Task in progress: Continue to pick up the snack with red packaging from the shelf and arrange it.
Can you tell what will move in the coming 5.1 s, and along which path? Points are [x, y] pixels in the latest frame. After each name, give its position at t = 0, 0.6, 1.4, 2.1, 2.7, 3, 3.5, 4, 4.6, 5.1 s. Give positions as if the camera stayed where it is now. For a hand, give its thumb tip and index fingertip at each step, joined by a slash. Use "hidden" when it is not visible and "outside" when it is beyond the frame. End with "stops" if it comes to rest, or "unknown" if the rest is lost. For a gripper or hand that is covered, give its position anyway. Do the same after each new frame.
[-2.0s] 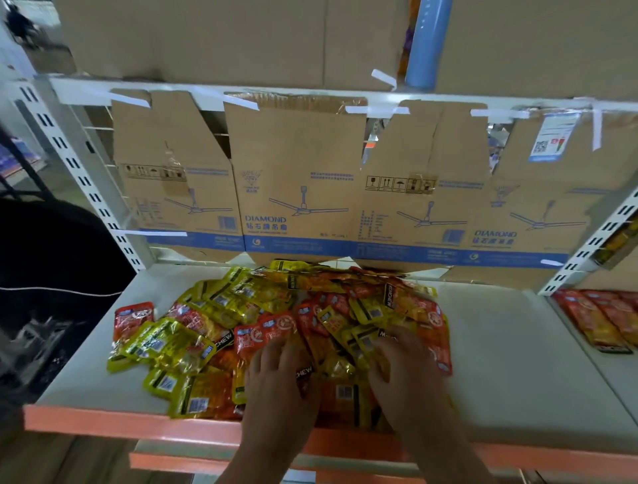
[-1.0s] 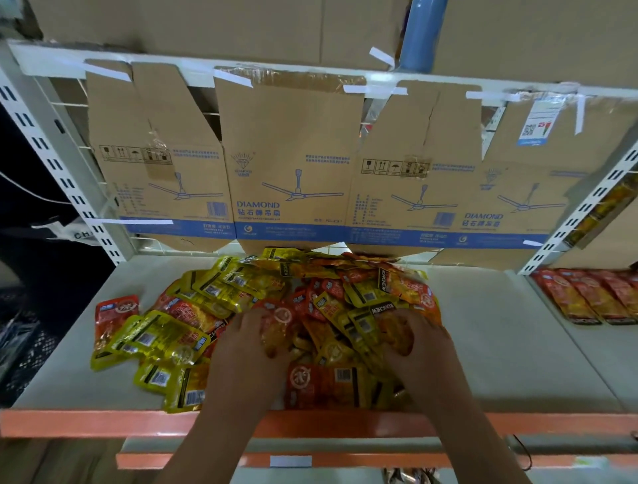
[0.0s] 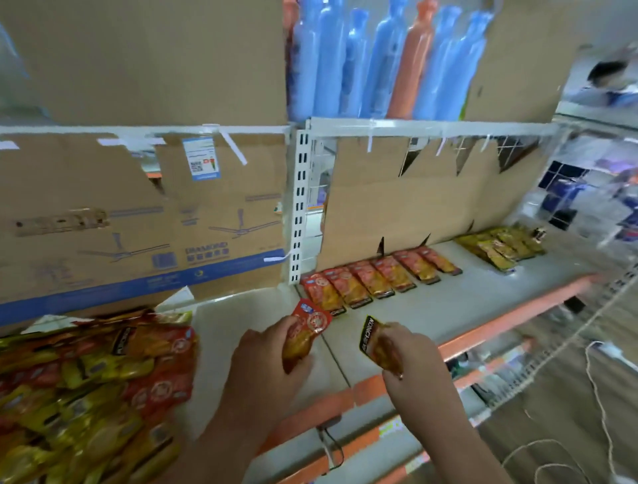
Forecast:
red snack packet: [303, 332] [362, 308] [409, 307] [382, 320] [388, 323] [341, 293] [330, 289] [328, 294] stops
red snack packet: [380, 344] [409, 315] [431, 297] [418, 310] stops
left hand: [314, 352]/[296, 310] [371, 327]/[358, 299] [432, 307]/[391, 295] [395, 329]/[371, 310] [398, 332]/[379, 306] [358, 302]/[339, 290] [343, 290]/[314, 283] stops
right hand: [393, 379]/[372, 343] [424, 335]/[403, 306] [432, 318]/[419, 309] [427, 324]/[415, 304] [430, 327]/[420, 311] [429, 331]/[422, 308] [428, 333]/[421, 309] [427, 331]/[421, 308] [427, 329]/[423, 306] [424, 331]/[424, 303]

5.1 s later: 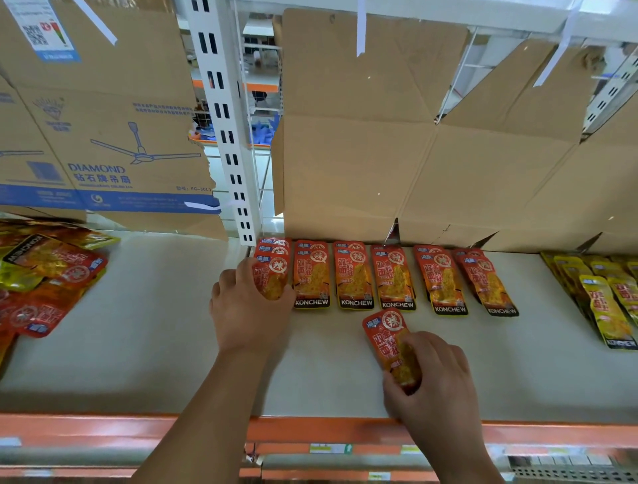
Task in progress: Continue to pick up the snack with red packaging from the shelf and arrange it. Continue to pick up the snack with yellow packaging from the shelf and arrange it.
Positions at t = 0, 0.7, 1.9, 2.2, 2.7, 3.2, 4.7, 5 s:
red snack packet: [393, 345] [393, 346] [306, 278] stops
left hand: [287, 284]/[250, 259] [261, 285]/[239, 258] [241, 283]/[228, 264] [243, 284]/[229, 265] [242, 284]/[229, 265] [243, 284]/[230, 264] [236, 281]/[226, 258] [188, 285]/[183, 256]
right hand: [384, 380]/[404, 341] [384, 381]/[406, 340] [292, 289]/[316, 273] [292, 291]/[316, 275] [292, 293]/[317, 277] [294, 296]/[317, 281] [278, 292]/[292, 283] [244, 279]/[256, 266]

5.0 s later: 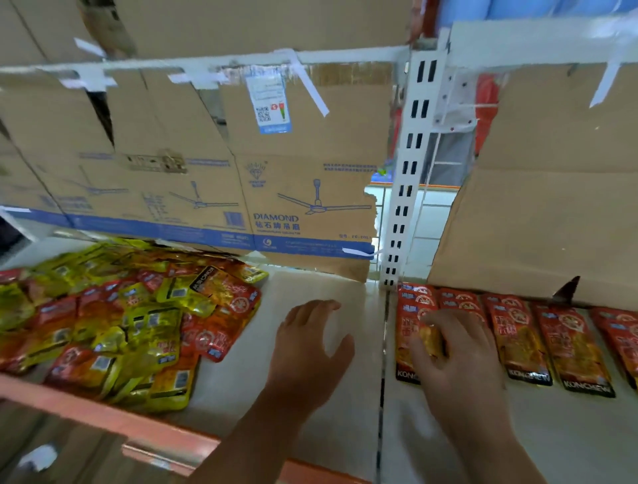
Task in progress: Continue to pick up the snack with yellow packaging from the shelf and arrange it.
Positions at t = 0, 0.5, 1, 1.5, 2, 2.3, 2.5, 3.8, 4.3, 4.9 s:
red snack packet: [225, 289] [225, 289] [218, 287] [237, 311] [253, 320] [261, 332] [260, 325] [477, 431] [554, 369] [523, 340]
yellow snack packet: [155, 349] [155, 349] [155, 349] [161, 348] [170, 319] [188, 330] [187, 324] [369, 368] [396, 333] [392, 330]
left hand: [350, 334]/[339, 301] [178, 332]/[179, 305] [158, 343]/[163, 313] [140, 363]/[171, 335] [152, 309]/[165, 298] [179, 352]/[188, 322] [181, 349]/[180, 319] [353, 396]/[363, 354] [400, 356]/[390, 327] [398, 350]/[383, 326]
right hand: [415, 337]/[421, 322] [247, 343]/[249, 317] [204, 306]/[226, 280] [247, 328]/[235, 305] [235, 330]/[251, 333] [246, 349]/[274, 321] [249, 344]/[272, 318] [446, 457]/[488, 448] [527, 384]/[569, 364] [503, 353]/[535, 337]

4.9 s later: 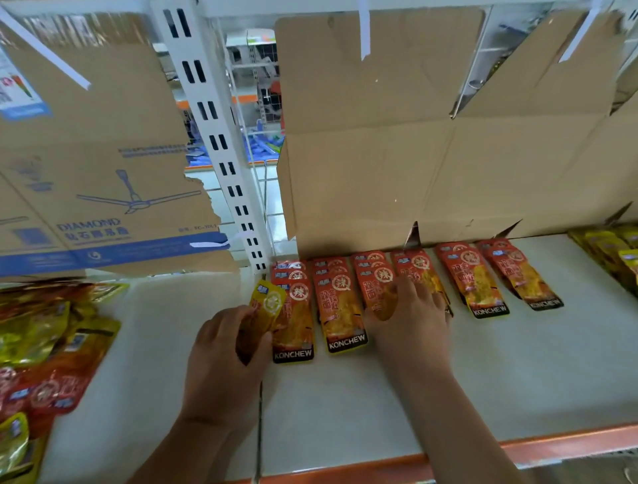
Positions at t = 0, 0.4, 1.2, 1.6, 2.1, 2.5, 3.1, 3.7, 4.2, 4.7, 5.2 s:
red snack packet: [340, 312] [340, 312] [340, 312] [340, 312] [330, 304] [330, 301] [330, 300] [329, 304] [335, 305] stops
yellow snack packet: [261, 315] [261, 316] [261, 317] [261, 317] [261, 316] [261, 317] [262, 317] [261, 317] [263, 319] [274, 327] [586, 387]
left hand: [268, 334]/[254, 313] [267, 334]/[253, 314] [267, 334]/[253, 314] [268, 333]/[253, 314] [268, 333]/[252, 313] [268, 333]/[253, 314] [268, 333]/[253, 314] [269, 333]/[254, 313] [270, 336]/[255, 314] [279, 356]/[268, 320] [590, 431]/[569, 375]
right hand: [365, 307]/[393, 284] [366, 307]/[396, 280] [374, 305]/[397, 287] [376, 308]/[388, 292] [337, 316]/[322, 288] [333, 322]/[326, 300] [334, 328]/[325, 307] [333, 316]/[325, 290] [330, 325]/[332, 313] [389, 377]/[393, 355] [607, 423]/[603, 379]

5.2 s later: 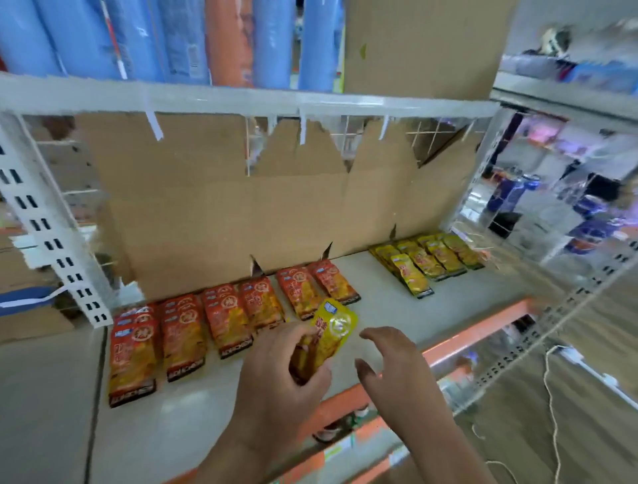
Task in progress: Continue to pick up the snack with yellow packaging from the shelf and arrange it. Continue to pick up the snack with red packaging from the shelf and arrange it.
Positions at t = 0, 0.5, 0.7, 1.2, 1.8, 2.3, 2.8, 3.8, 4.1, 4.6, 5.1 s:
yellow snack packet: [324, 337] [470, 301] [471, 291] [479, 264] [442, 256] [435, 256] [433, 257] [439, 259] [439, 259] hidden hidden
left hand: [327, 365]/[318, 334] [475, 319]/[453, 296] [476, 306]/[451, 284] [472, 286]/[464, 259] [414, 277]/[402, 259] [405, 277]/[389, 265] [406, 278]/[392, 266] [411, 278]/[396, 262] [395, 271]/[375, 257] [290, 320]/[234, 306] unknown
right hand: [357, 363]/[357, 336] [505, 331]/[495, 305] [504, 322]/[488, 302] [477, 286]/[474, 264] [435, 272]/[446, 254] [429, 271]/[438, 255] [426, 273]/[435, 260] [424, 268]/[420, 257] [409, 268]/[402, 248] [304, 294]/[284, 251] outside

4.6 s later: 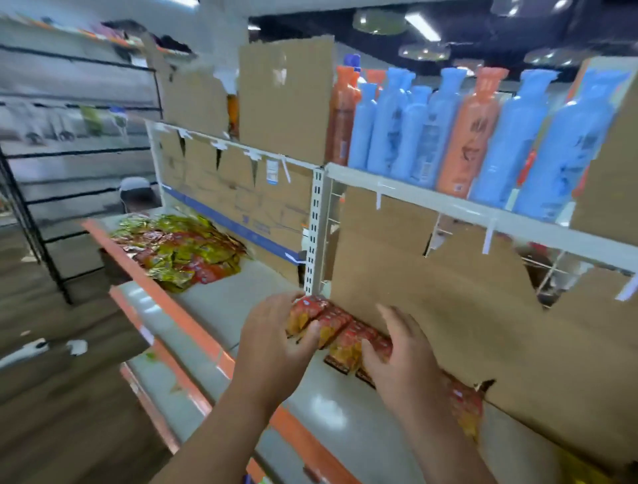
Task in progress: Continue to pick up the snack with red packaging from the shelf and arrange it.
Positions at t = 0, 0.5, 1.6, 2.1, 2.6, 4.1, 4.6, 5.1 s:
yellow snack packet: hidden hidden hidden hidden [137, 215] [153, 223] [164, 226] [155, 215]
yellow snack packet: hidden hidden hidden hidden [161, 215] [177, 226] [175, 231] [174, 223]
left hand: [316, 322]/[307, 295] [112, 275]/[109, 254] [125, 226]/[126, 215] [134, 219]/[136, 211] [135, 221]/[141, 211] [144, 230]/[148, 232] [154, 231]/[159, 233] [147, 221]/[157, 215]
right hand: [363, 342]/[377, 306] [176, 286]/[191, 253] [164, 228]/[170, 220] [158, 217]/[167, 213] [165, 217]/[166, 212] [171, 228]/[180, 229] [165, 238]/[173, 237] [165, 229]/[169, 229]

